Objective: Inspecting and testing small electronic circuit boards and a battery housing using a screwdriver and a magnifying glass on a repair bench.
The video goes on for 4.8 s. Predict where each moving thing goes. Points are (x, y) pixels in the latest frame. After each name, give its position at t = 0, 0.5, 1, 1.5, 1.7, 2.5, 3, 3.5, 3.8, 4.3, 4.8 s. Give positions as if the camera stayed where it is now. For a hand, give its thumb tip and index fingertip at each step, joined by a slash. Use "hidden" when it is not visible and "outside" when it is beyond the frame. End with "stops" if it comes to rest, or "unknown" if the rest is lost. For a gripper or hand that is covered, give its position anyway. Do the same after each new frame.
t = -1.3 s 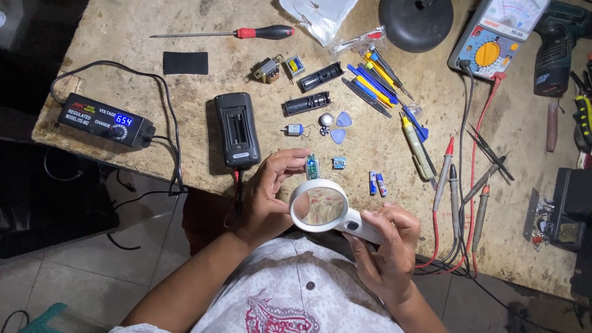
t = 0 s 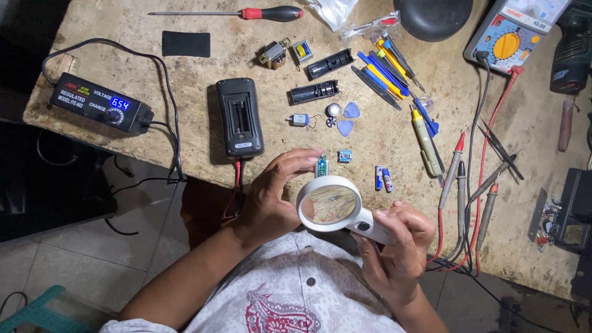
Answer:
white magnifying glass: (349, 215) (350, 213) (350, 212) (352, 204) (371, 177) (397, 150) (397, 155) stops
small green circuit board: (322, 167) (322, 166) (321, 166) (313, 162) stops
left hand: (327, 198)/(313, 165) (330, 200)/(315, 159) (324, 194)/(313, 160) (319, 185)/(310, 151) (308, 178)/(310, 149) (315, 177)/(314, 143) (315, 178)/(313, 140) (310, 180)/(310, 135) stops
right hand: (362, 237)/(379, 216) (361, 234)/(381, 215) (362, 232)/(380, 213) (362, 223)/(379, 205) (378, 200)/(396, 180) (395, 169)/(414, 158) (324, 182)/(324, 173) (326, 170)/(315, 153) (325, 170)/(316, 155) (326, 167)/(314, 154) (325, 162)/(314, 153)

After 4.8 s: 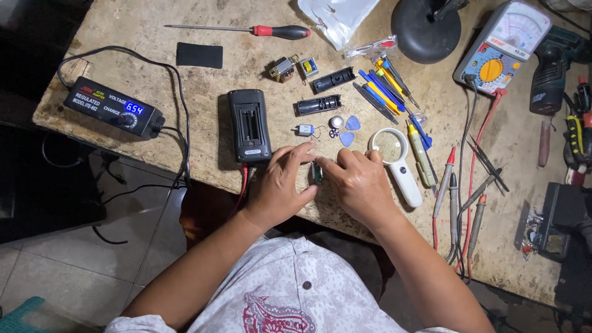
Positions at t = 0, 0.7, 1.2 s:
left hand: (313, 188)/(316, 141) (328, 187)/(318, 155) (312, 188)/(311, 164)
right hand: (330, 169)/(320, 160) (356, 210)/(357, 204) (341, 213)/(357, 215)

